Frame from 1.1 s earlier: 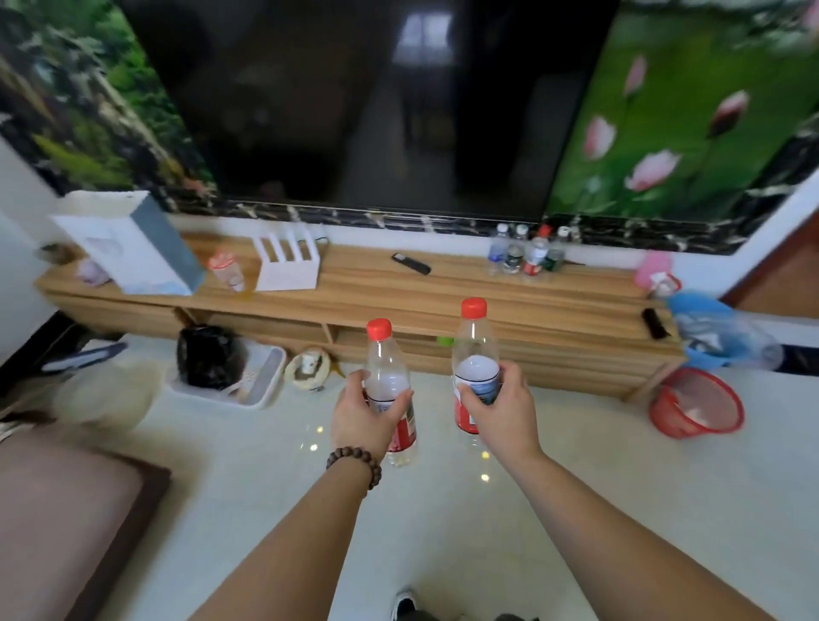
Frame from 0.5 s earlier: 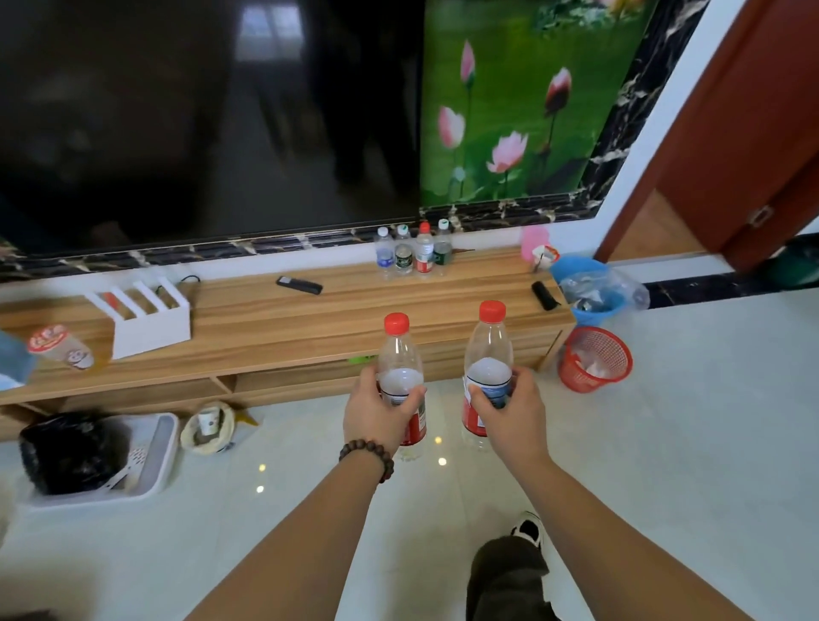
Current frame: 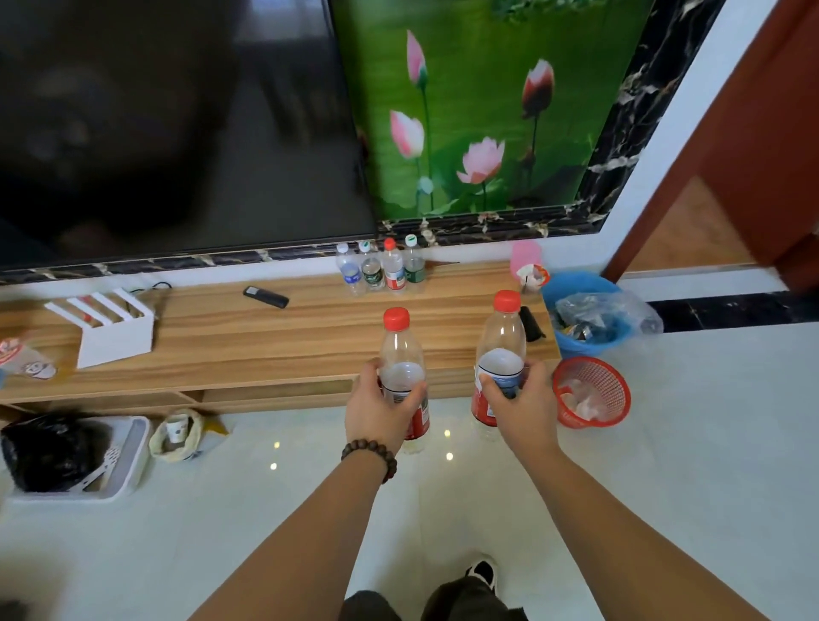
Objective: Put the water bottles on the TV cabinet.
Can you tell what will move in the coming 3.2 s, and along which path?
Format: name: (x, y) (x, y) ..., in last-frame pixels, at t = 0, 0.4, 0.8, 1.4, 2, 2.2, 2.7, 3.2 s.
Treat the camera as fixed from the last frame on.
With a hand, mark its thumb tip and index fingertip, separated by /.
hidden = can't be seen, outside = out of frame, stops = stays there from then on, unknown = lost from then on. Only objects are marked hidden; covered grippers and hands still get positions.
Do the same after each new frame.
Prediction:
clear water bottle with red cap and red label: (404, 378) (423, 347) (422, 301) (422, 272) (439, 271) stops
clear water bottle with red cap and red label: (499, 362) (505, 330) (496, 288) (483, 263) (467, 267) stops
left hand: (425, 381)/(389, 364) (446, 344)/(405, 329) (442, 292)/(407, 285) (437, 263)/(408, 259) (452, 273)/(432, 268) (451, 272)/(430, 262) (451, 276)/(426, 265) (445, 291)/(428, 287)
right hand: (482, 378)/(511, 362) (491, 343)/(517, 327) (483, 297)/(505, 285) (471, 268)/(489, 256) (461, 277)/(474, 265) (458, 277)/(471, 264) (455, 280)/(472, 264) (458, 291)/(474, 273)

